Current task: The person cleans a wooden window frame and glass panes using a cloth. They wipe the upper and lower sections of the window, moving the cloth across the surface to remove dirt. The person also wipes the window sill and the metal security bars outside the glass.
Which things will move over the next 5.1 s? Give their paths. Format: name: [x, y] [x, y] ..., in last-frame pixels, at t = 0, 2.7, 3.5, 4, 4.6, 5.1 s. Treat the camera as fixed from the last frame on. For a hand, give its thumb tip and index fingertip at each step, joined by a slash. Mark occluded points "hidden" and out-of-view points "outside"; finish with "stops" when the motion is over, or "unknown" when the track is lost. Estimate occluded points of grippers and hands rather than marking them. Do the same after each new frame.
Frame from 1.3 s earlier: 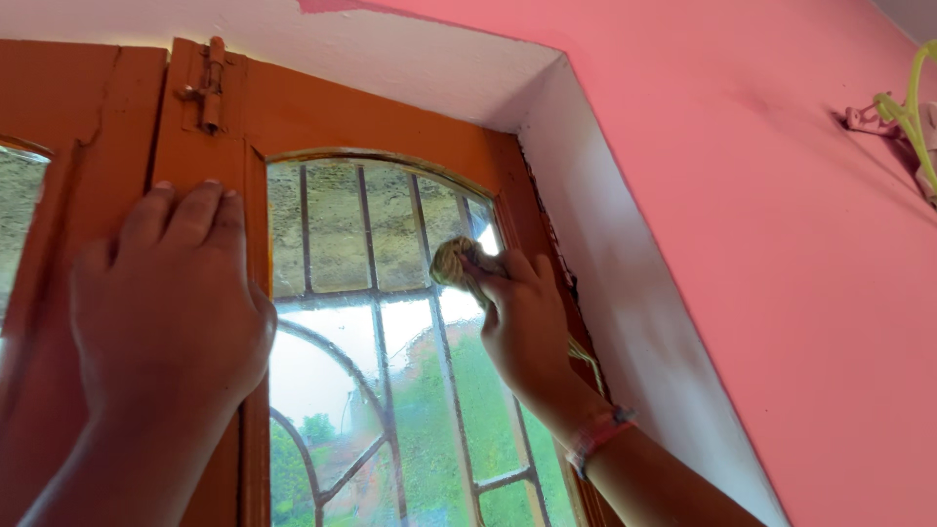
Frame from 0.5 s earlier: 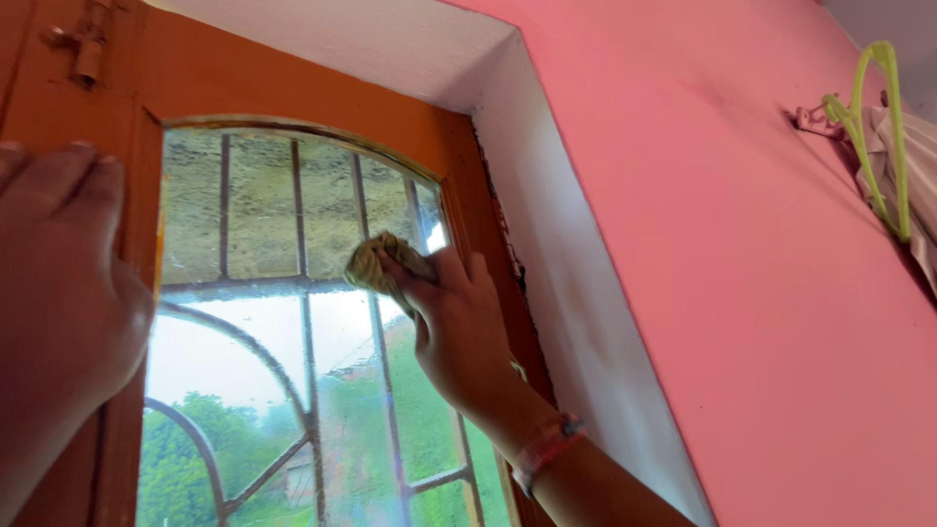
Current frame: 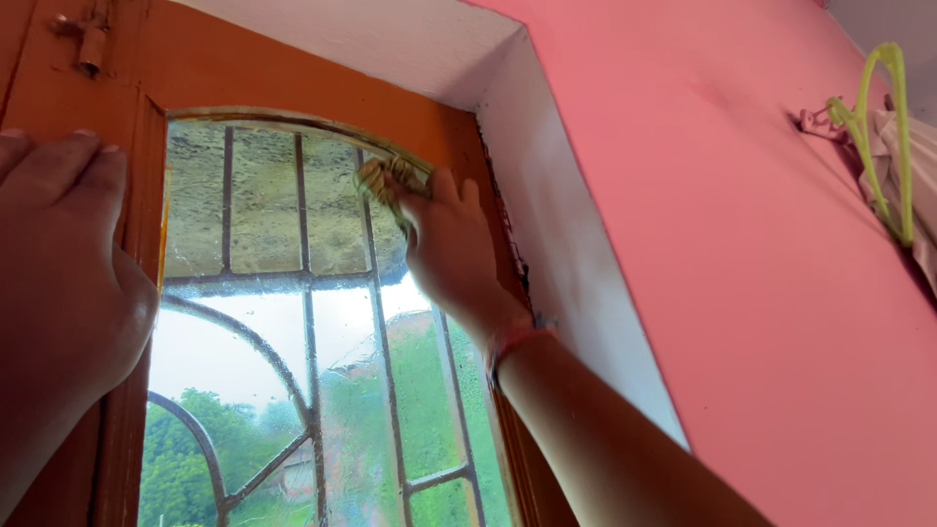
olive green striped cloth: [389, 183] [384, 215] [265, 266] [331, 143] [206, 273] [337, 206]
left hand: [100, 237]/[90, 159] [143, 236]/[150, 153] [134, 273]/[154, 171] [164, 283]/[185, 183] [121, 266]/[156, 184] [279, 174]/[310, 150]
right hand: [417, 222]/[389, 191] [421, 263]/[390, 222] [334, 306]/[267, 260] [363, 186]/[336, 173] [261, 332]/[216, 281] [373, 224]/[370, 174]

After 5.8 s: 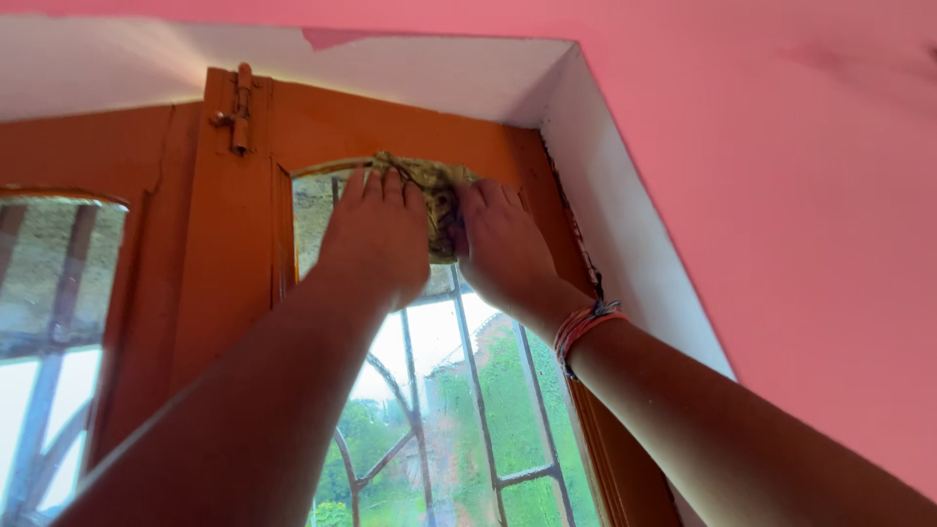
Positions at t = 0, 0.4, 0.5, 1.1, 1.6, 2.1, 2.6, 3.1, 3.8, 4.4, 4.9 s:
olive green striped cloth: [432, 202] [411, 157] [395, 159] [378, 232] [375, 197] [364, 242] [370, 242] [354, 229] [375, 318] [357, 263] [351, 443]
left hand: [408, 237]/[409, 174] [389, 224]/[392, 143] [388, 225]/[386, 137] [388, 298]/[364, 235] [374, 248]/[354, 186] [374, 295]/[351, 229] [372, 301]/[354, 233] [358, 278]/[340, 215] [370, 388]/[349, 314] [348, 329]/[333, 261] outside/[326, 439]
right hand: [465, 234]/[457, 190] [410, 220]/[401, 160] [400, 217]/[400, 155] [405, 287]/[391, 232] [386, 244]/[377, 194] [387, 294]/[372, 240] [384, 296]/[376, 244] [367, 271]/[360, 225] [387, 376]/[375, 310] [365, 318]/[356, 262] [370, 526]/[356, 441]

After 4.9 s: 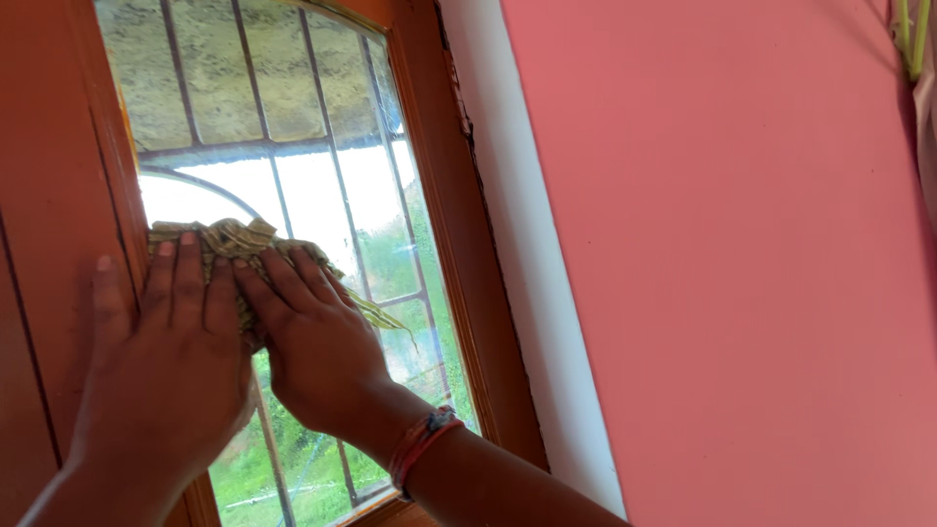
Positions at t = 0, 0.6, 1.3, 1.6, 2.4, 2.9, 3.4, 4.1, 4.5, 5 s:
olive green striped cloth: [239, 261] [209, 111] [276, 312] [260, 289] [257, 290] [262, 287] [244, 203] [273, 381] [266, 275] [262, 307]
left hand: [237, 337]/[212, 259] [217, 192]/[192, 110] [255, 401]/[257, 313] [254, 359]/[248, 273] [262, 367]/[235, 290] [252, 359]/[239, 284] [255, 283]/[224, 202] [273, 452]/[251, 384] [261, 348]/[245, 271] [270, 376]/[249, 305]
right hand: [269, 327]/[242, 257] [220, 179]/[211, 119] [309, 384]/[276, 319] [301, 347]/[265, 282] [283, 351]/[257, 292] [286, 348]/[265, 287] [267, 273]/[247, 209] [301, 445]/[273, 383] [300, 336]/[266, 277] [296, 369]/[268, 309]

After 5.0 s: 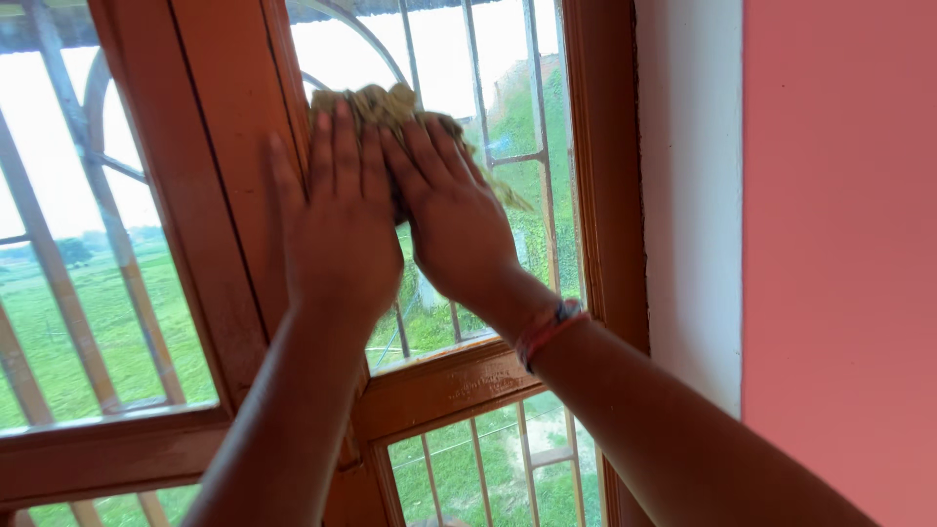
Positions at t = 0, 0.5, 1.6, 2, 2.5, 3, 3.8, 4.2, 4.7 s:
olive green striped cloth: [381, 124] [413, 279] [405, 248] [401, 236] [395, 149] [401, 288] [392, 150] [416, 294] [405, 318]
left hand: [386, 197]/[367, 120] [400, 348]/[392, 277] [400, 315]/[386, 244] [393, 303]/[381, 236] [395, 222]/[376, 155] [404, 369]/[379, 291] [390, 213]/[367, 149] [401, 357]/[391, 305] [377, 377]/[389, 349]
right hand: [412, 193]/[387, 126] [441, 343]/[414, 280] [427, 310]/[407, 247] [421, 299]/[403, 236] [415, 224]/[398, 162] [415, 358]/[405, 290] [420, 213]/[398, 154] [441, 352]/[415, 300] [430, 359]/[414, 332]

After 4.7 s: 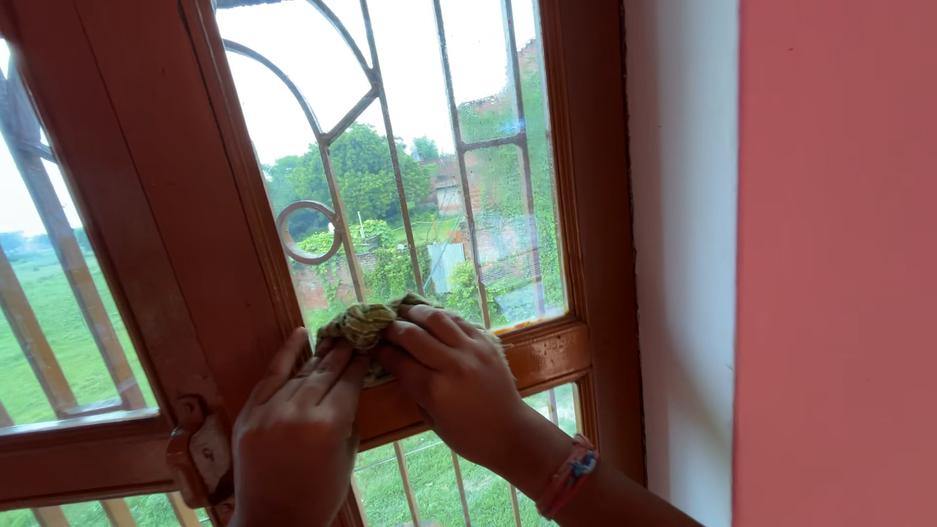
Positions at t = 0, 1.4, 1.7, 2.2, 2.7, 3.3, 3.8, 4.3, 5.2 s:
olive green striped cloth: [372, 328] [440, 304] [513, 272] [415, 178] [369, 100] [381, 199] [402, 142] [411, 43] outside
left hand: [344, 388]/[358, 359] [422, 360]/[427, 341] [497, 317]/[497, 299] [343, 111]/[331, 146] [350, 133]/[342, 41] [392, 253]/[373, 175] [416, 194]/[393, 109] [432, 115]/[405, 4] outside
right hand: [396, 374]/[378, 346] [463, 351]/[448, 321] [529, 317]/[520, 291] [450, 185]/[456, 176] [399, 95]/[377, 44] [422, 252]/[394, 187] [440, 186]/[408, 113] [452, 98]/[422, 21] outside

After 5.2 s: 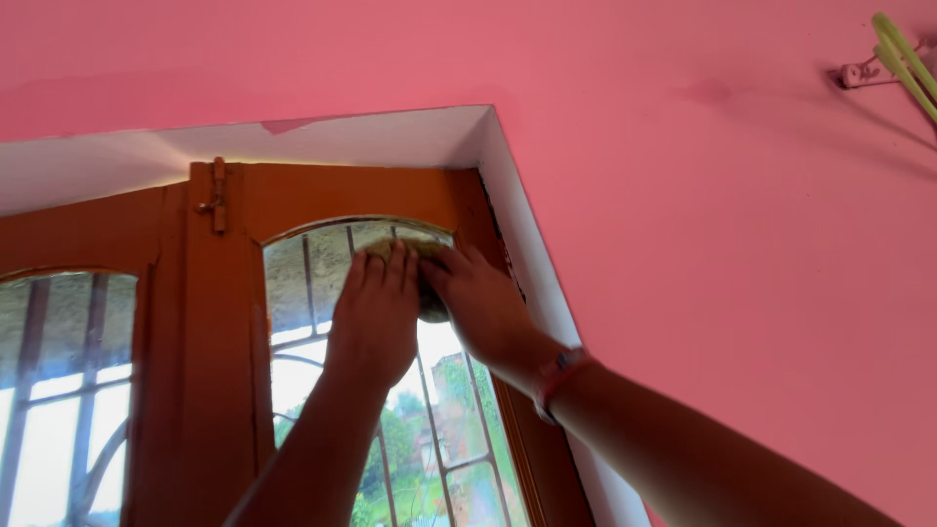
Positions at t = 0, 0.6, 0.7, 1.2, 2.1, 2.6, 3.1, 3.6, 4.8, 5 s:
olive green striped cloth: [417, 269] [396, 233] [394, 224] [393, 219] [434, 366] [405, 249] [413, 304] [418, 373] [418, 381] [412, 360]
left hand: [401, 302]/[404, 251] [410, 256]/[399, 213] [410, 253]/[398, 206] [422, 249]/[407, 199] [449, 404]/[439, 342] [430, 282]/[416, 234] [436, 344]/[421, 291] [439, 409]/[422, 353] [415, 422]/[411, 365] [416, 400]/[408, 345]
right hand: [444, 295]/[421, 266] [436, 244]/[409, 223] [436, 237]/[409, 215] [434, 238]/[414, 209] [454, 398]/[448, 346] [435, 281]/[427, 236] [441, 339]/[433, 289] [441, 411]/[438, 352] [438, 417]/[429, 359] [430, 398]/[428, 339]

